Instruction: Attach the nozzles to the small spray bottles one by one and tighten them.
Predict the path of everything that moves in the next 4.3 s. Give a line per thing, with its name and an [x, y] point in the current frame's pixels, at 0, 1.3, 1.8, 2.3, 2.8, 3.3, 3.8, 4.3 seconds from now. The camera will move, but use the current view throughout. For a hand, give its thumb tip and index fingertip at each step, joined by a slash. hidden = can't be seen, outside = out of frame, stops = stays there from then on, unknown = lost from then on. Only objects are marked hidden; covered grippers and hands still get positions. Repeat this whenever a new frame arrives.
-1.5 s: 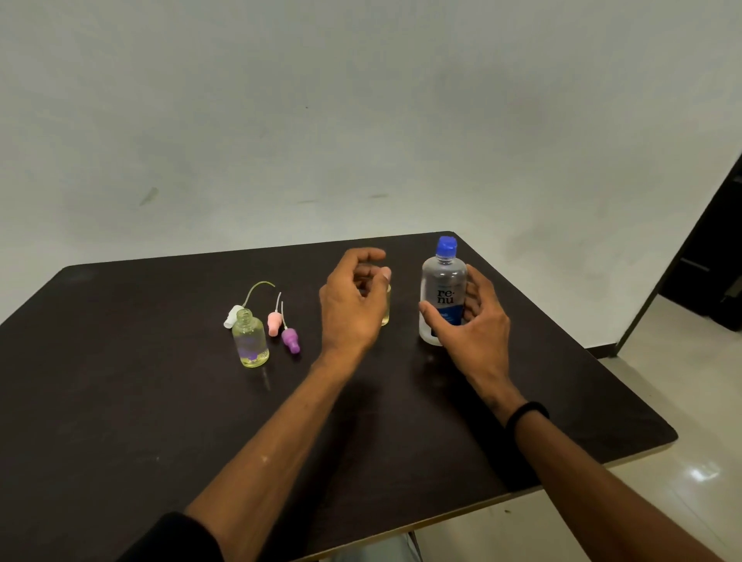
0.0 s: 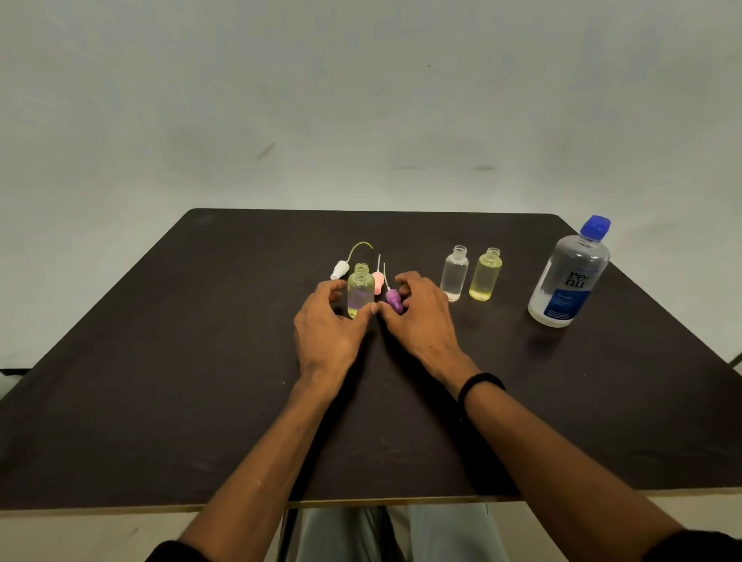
small bottle with purple flower print: [361, 292] [369, 266] [382, 272] [407, 278] [412, 287] [414, 289] [416, 292] [417, 296]
purple spray nozzle: [394, 300] [431, 260] [430, 251] [424, 232] [423, 240] [420, 245] stops
left hand: [377, 303]/[345, 281] [383, 279]/[362, 256] [394, 287]/[378, 260] [416, 296]/[403, 269] [417, 297]/[414, 279] [419, 296]/[420, 284] [413, 297]/[421, 288] [416, 299]/[427, 290]
right hand: [381, 305]/[397, 282] [418, 258]/[424, 248] [417, 250]/[429, 237] [421, 242]/[431, 229] [421, 254]/[427, 239] [443, 238]/[432, 232] [431, 255]/[423, 241] [445, 242]/[419, 241]

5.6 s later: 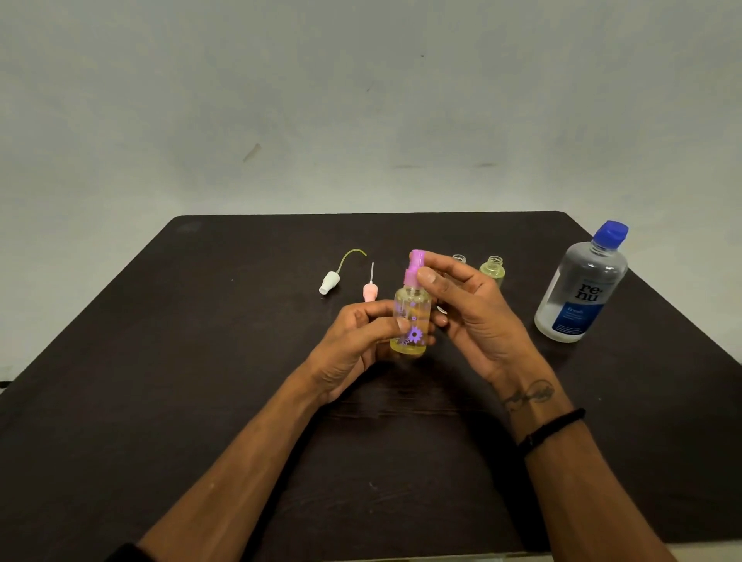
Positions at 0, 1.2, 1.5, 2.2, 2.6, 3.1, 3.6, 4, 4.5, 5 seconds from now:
small bottle with purple flower print: [410, 321] [410, 322] [411, 318] [414, 328] [412, 326] [345, 291] [338, 290] stops
purple spray nozzle: [414, 268] [414, 270] [416, 267] [425, 274] [417, 276] [351, 258] [337, 259] stops
pink spray nozzle: [370, 292] [370, 292] [370, 292] [370, 292] [370, 292] [370, 292] [373, 299] [409, 291] [504, 244] [516, 233]
left hand: [408, 324]/[427, 311] [411, 323]/[428, 311] [411, 319]/[427, 310] [411, 322]/[436, 325] [414, 331]/[421, 319] [364, 298]/[346, 272] [355, 301]/[336, 276] [348, 299]/[332, 302] [462, 303]/[428, 274] [467, 292]/[450, 267]
right hand: [425, 275]/[413, 259] [430, 273]/[412, 261] [428, 272]/[418, 259] [435, 286]/[414, 268] [422, 287]/[412, 267] [374, 302]/[377, 285] [364, 302]/[371, 285] [404, 293]/[409, 267] [491, 248]/[511, 221] [506, 237]/[522, 214]

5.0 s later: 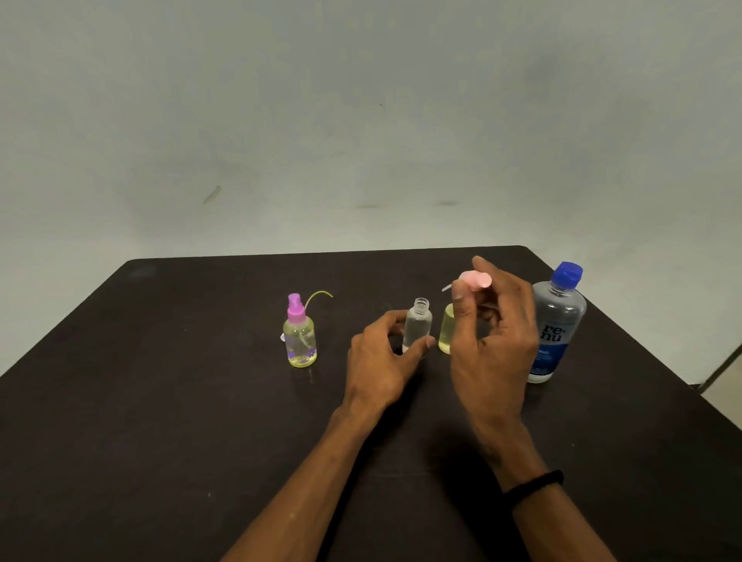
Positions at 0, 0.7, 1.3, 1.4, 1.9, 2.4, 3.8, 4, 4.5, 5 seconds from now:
small clear bottle: [417, 326] [421, 327] [401, 355] [401, 357] [399, 359] [405, 366] stops
pink spray nozzle: [474, 280] [459, 283] [408, 303] [406, 305] [401, 312] stops
left hand: [432, 336]/[415, 310] [437, 338]/[418, 308] [413, 362]/[402, 333] [414, 361]/[402, 334] [405, 362]/[406, 340] [406, 368]/[412, 354] [407, 367]/[415, 352] [407, 366]/[415, 351] [409, 363]/[416, 350] [408, 365]/[417, 357]
right hand: [465, 283]/[479, 259] [448, 287]/[468, 264] [404, 309]/[410, 295] [402, 312]/[408, 297] [431, 303]/[409, 295] [410, 319]/[404, 306] [422, 321]/[397, 310] [409, 323]/[401, 305] [418, 320]/[396, 310] [429, 304]/[396, 307]

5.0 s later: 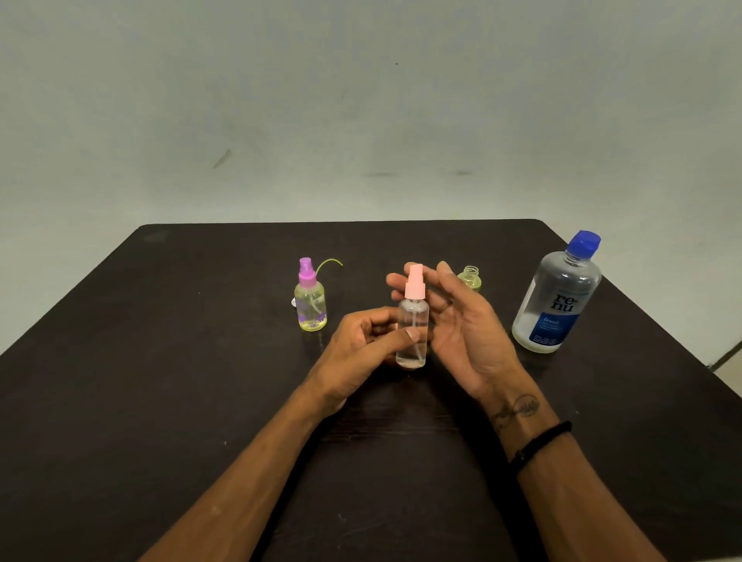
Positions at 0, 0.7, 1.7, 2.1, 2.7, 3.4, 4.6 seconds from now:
small clear bottle: [412, 333] [411, 333] [413, 330] [370, 344] [269, 320] [269, 311] [269, 311]
pink spray nozzle: [415, 282] [414, 282] [415, 281] [370, 295] [266, 284] [261, 274] [261, 274]
white spray nozzle with curved tube: [294, 302] [294, 302] [294, 302] [294, 302] [294, 302] [346, 307] [504, 275]
left hand: [418, 329]/[427, 322] [419, 329]/[427, 318] [419, 333]/[420, 319] [383, 349]/[370, 321] [283, 322]/[264, 296] [284, 318]/[247, 293] [491, 307]/[449, 282]
right hand: [441, 269]/[407, 272] [425, 280]/[406, 270] [418, 284]/[411, 275] [418, 275]/[389, 287] [341, 300]/[318, 273] [346, 288]/[349, 310] [483, 278]/[499, 249]

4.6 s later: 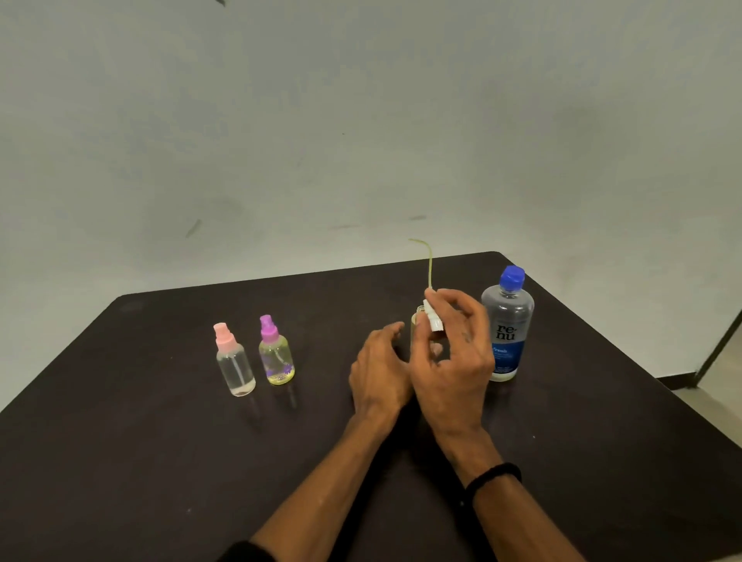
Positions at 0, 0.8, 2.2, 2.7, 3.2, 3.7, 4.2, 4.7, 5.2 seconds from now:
small yellowish bottle: [416, 324] [362, 337] [401, 351] [400, 354] [401, 357] [400, 355] [402, 360] [400, 358] [406, 361]
white spray nozzle with curved tube: [432, 315] [426, 308] [403, 313] [399, 312] [397, 316] [397, 319] [401, 324] [395, 317] [399, 316]
left hand: [437, 343]/[406, 322] [378, 341]/[365, 334] [414, 362]/[402, 339] [413, 364]/[406, 341] [414, 364]/[406, 344] [412, 364]/[401, 339] [414, 369]/[404, 343] [410, 361]/[409, 346] [406, 364]/[413, 351]
right hand: [426, 317]/[435, 290] [426, 314]/[446, 292] [410, 315]/[423, 293] [411, 315]/[419, 292] [409, 317]/[415, 296] [402, 321]/[415, 304] [394, 325]/[413, 316] [419, 315]/[412, 303] [413, 317]/[405, 307]

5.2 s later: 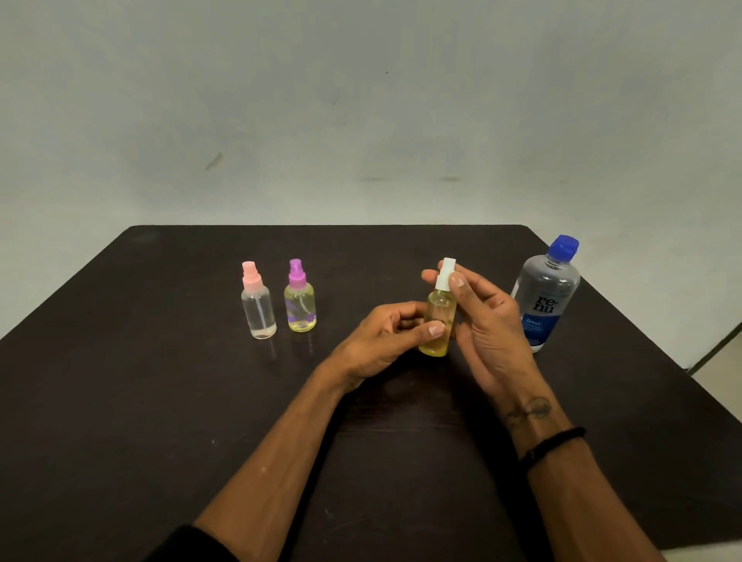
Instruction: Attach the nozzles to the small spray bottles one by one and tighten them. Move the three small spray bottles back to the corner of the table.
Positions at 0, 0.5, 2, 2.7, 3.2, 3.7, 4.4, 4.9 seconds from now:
small yellowish bottle: [437, 323] [435, 324] [426, 323] [425, 325] [344, 313] [336, 305] [327, 303] [327, 303]
white spray nozzle with curved tube: [445, 275] [448, 275] [437, 275] [435, 281] [349, 273] [331, 272] stops
left hand: [438, 326]/[443, 314] [437, 327]/[443, 311] [421, 318]/[448, 325] [428, 329]/[430, 318] [354, 321]/[335, 289] [318, 323]/[319, 312] [474, 354]/[462, 352] [484, 312]/[494, 291]
right hand: [453, 279]/[443, 268] [446, 285]/[446, 271] [449, 285]/[425, 275] [442, 291]/[435, 275] [342, 300]/[352, 269] [323, 304]/[337, 267] [524, 303]/[576, 296] [509, 319]/[559, 278]

